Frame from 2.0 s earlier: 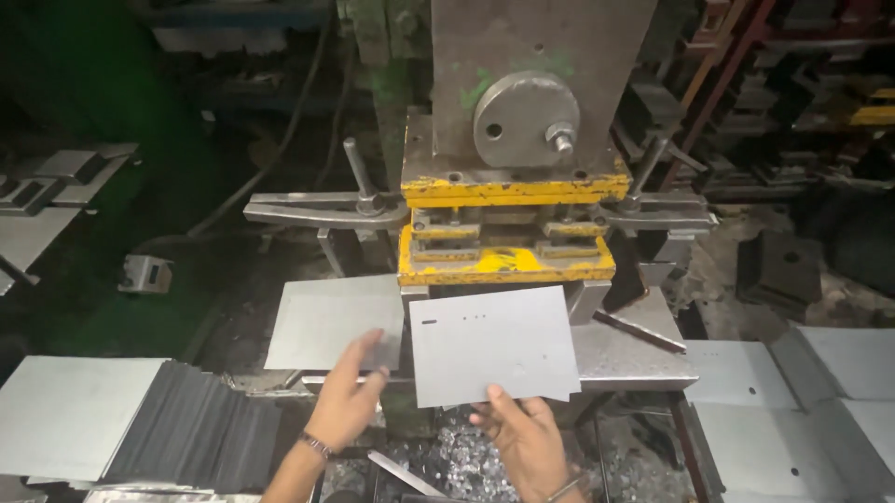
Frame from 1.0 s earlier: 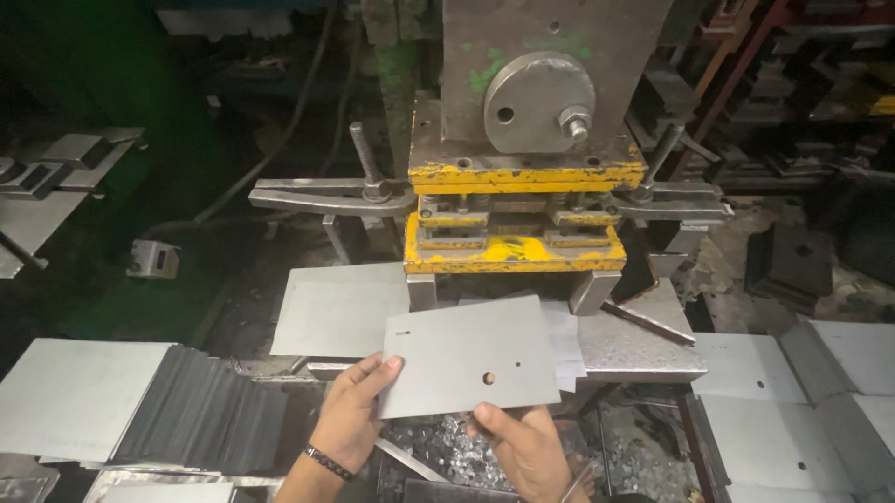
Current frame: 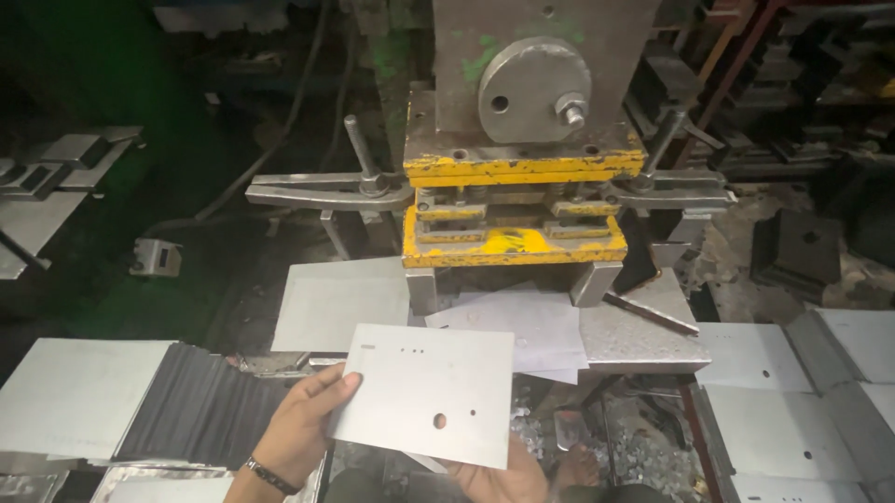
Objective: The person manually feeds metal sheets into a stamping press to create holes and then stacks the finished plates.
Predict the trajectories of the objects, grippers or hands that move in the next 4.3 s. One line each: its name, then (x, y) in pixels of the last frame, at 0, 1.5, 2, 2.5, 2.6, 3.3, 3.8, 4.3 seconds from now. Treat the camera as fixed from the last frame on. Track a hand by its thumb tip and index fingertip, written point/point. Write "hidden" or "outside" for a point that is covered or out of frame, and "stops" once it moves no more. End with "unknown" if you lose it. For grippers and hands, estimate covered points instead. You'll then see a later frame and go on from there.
punched metal sheet: (424, 394) (438, 341) (449, 348) (438, 338) (415, 342) (291, 308) (291, 311) (310, 318)
small stack of punched metal sheets: (517, 330) (517, 330) (517, 330) (517, 330) (517, 330) (517, 330) (520, 334) (549, 368)
left hand: (351, 377)/(370, 374) (511, 383)/(518, 415) (501, 389)/(509, 410) (456, 370)/(476, 376) (407, 358)/(426, 368) (259, 317)/(219, 327) (315, 337)/(292, 312) (336, 347)/(321, 320)
right hand: (491, 421)/(454, 392) (537, 404)/(520, 400) (550, 384)/(544, 372) (432, 434)/(441, 380) (444, 431)/(449, 386) (520, 418)/(511, 419) (514, 363)/(512, 369) (533, 382)/(541, 367)

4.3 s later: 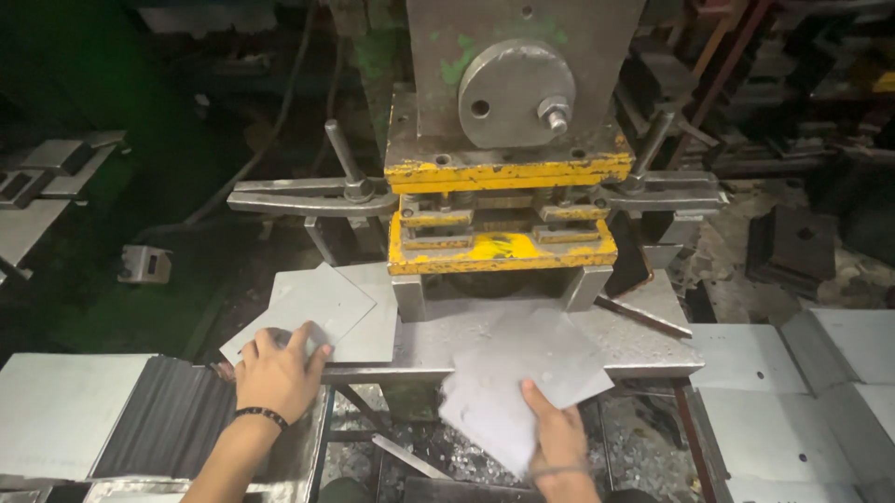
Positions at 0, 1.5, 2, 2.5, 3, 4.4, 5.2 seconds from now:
punched metal sheet: (298, 321) (302, 332) (302, 332) (302, 332) (302, 332) (503, 264) (497, 233)
small stack of punched metal sheets: (520, 387) (513, 327) (547, 380) (737, 413) (687, 327) stops
left hand: (326, 351)/(310, 324) (454, 331)/(430, 294) (484, 354)/(467, 329) (513, 446)/(511, 416) (328, 434)/(367, 431) (425, 287)/(444, 297) (386, 336)/(358, 301)
right hand: (525, 385)/(534, 369) (546, 342)/(569, 310) (592, 398)/(592, 381) (754, 454)/(760, 434) (701, 359)/(705, 365) (512, 307)/(496, 306) (510, 225)/(504, 233)

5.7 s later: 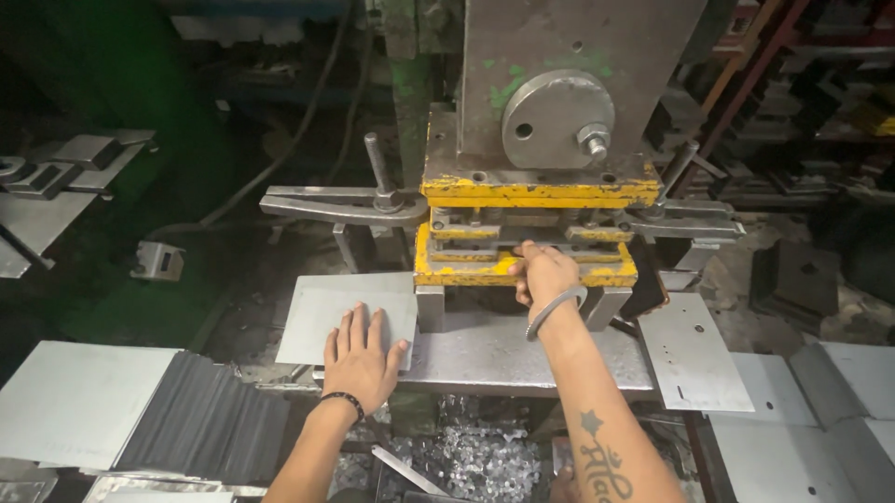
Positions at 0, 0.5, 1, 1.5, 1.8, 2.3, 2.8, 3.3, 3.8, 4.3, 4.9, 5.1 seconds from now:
punched metal sheet: (520, 249) (526, 248) (533, 247) (521, 325) (521, 361) (539, 361) stops
gray metal sheet: (347, 320) (347, 320) (347, 320) (347, 320) (351, 322) (331, 318) (465, 336) (519, 261) (517, 253) (520, 250) (518, 249) (526, 259)
left hand: (400, 346)/(374, 310) (400, 343)/(374, 309) (401, 344)/(374, 310) (402, 344)/(375, 309) (341, 334)/(302, 310) (254, 332)/(267, 336) (387, 354)/(401, 354) (438, 284)/(456, 292) (396, 302)/(382, 292) (425, 342)/(387, 297) (427, 350)/(388, 299) (427, 350)/(389, 299)
right hand: (529, 242)/(518, 251) (527, 254)/(516, 259) (527, 248)/(520, 243) (534, 371)/(525, 376) (527, 397)/(518, 402) (505, 416)/(496, 424) (488, 411)/(485, 379) (522, 271)/(515, 276) (523, 247)/(518, 251) (526, 242)/(515, 251) (532, 241)/(527, 249) (535, 266)/(529, 275)

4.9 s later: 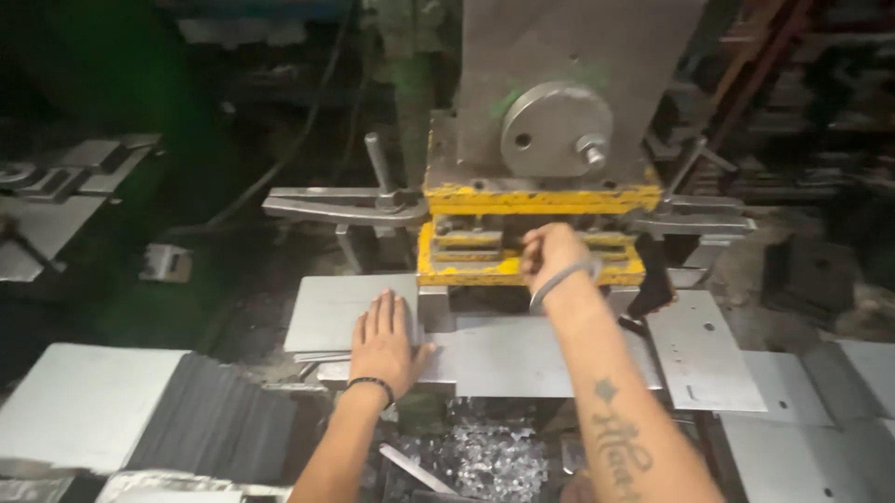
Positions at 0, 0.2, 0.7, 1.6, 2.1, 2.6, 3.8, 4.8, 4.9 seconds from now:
gray metal sheet: (520, 245) (528, 254) (525, 357) (521, 357) (521, 357) (521, 357) (521, 357) hidden hidden
gray metal sheet: (352, 313) (352, 313) (352, 317) (532, 285) (516, 247) (518, 250) (532, 256) (517, 357) (517, 357)
gray metal sheet: hidden hidden hidden (351, 314) (351, 314) (351, 314) (351, 314) (458, 321) (508, 314)
left hand: (431, 347)/(392, 297) (431, 347)/(392, 296) (422, 362)/(396, 313) (453, 302)/(466, 300) (389, 307)/(398, 303) (432, 345)/(396, 299) (433, 351)/(394, 299) (387, 271)/(398, 276) (408, 284)/(427, 281)
right hand: (534, 237)/(529, 244) (537, 261)/(531, 270) (535, 382)/(526, 387) (522, 346)/(514, 326) (515, 244)/(508, 245) (524, 243)/(518, 248) (543, 268)/(534, 276) (504, 417)/(490, 430) (500, 404)/(485, 391)

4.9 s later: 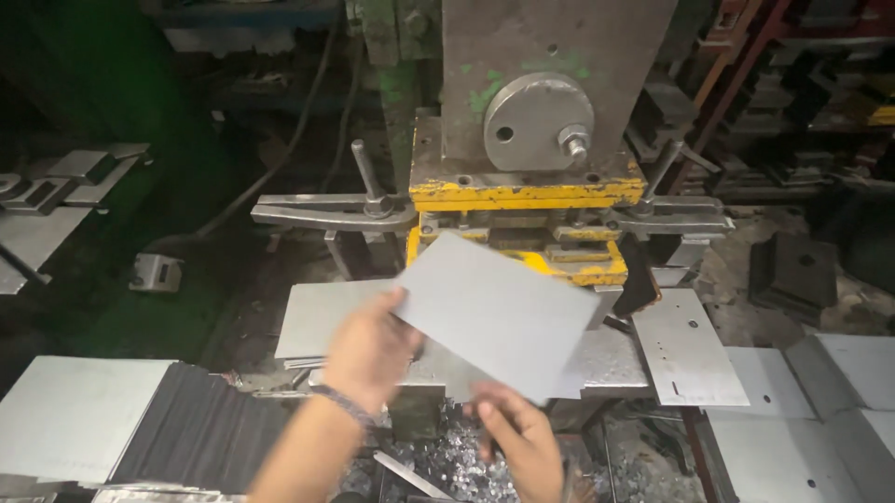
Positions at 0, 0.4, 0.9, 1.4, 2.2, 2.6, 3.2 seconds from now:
gray metal sheet: (495, 316) (527, 293) (514, 253) (505, 249) (506, 248) (524, 337) (511, 361)
gray metal sheet: (333, 317) (333, 317) (333, 317) (333, 317) (323, 321) (325, 317) (361, 324)
left hand: (395, 287)/(414, 284) (455, 320)/(475, 313) (431, 309)/(444, 299) (351, 292)/(354, 289) (272, 343)/(276, 354) (271, 341)/(273, 352) (276, 366)/(295, 369)
right hand: (487, 405)/(473, 393) (519, 348)/(509, 358) (507, 254)/(501, 261) (510, 244)/(504, 250) (513, 241)/(514, 244) (525, 383)/(520, 391) (504, 419)/(493, 427)

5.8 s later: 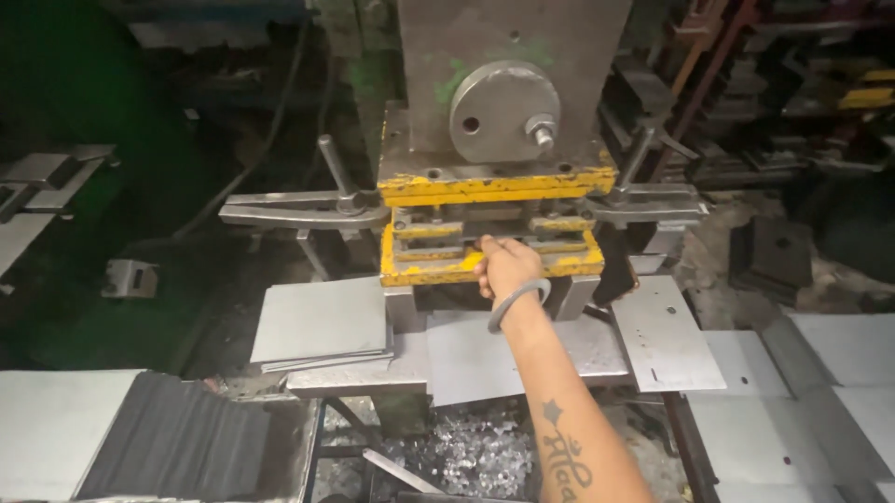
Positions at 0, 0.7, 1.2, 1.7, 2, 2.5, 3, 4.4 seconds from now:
gray metal sheet: (485, 246) (488, 246) (487, 249) (482, 247) (482, 247) (484, 244) (490, 240) (498, 361)
gray metal sheet: (320, 320) (320, 320) (320, 320) (320, 320) (317, 324) (318, 323) (326, 330) (298, 360)
right hand: (487, 240)/(480, 249) (487, 239)/(483, 251) (488, 241)/(482, 252) (486, 242)/(479, 251) (489, 243)/(485, 246) (495, 242)/(490, 245) (491, 229)/(492, 236) (509, 420)/(498, 439)

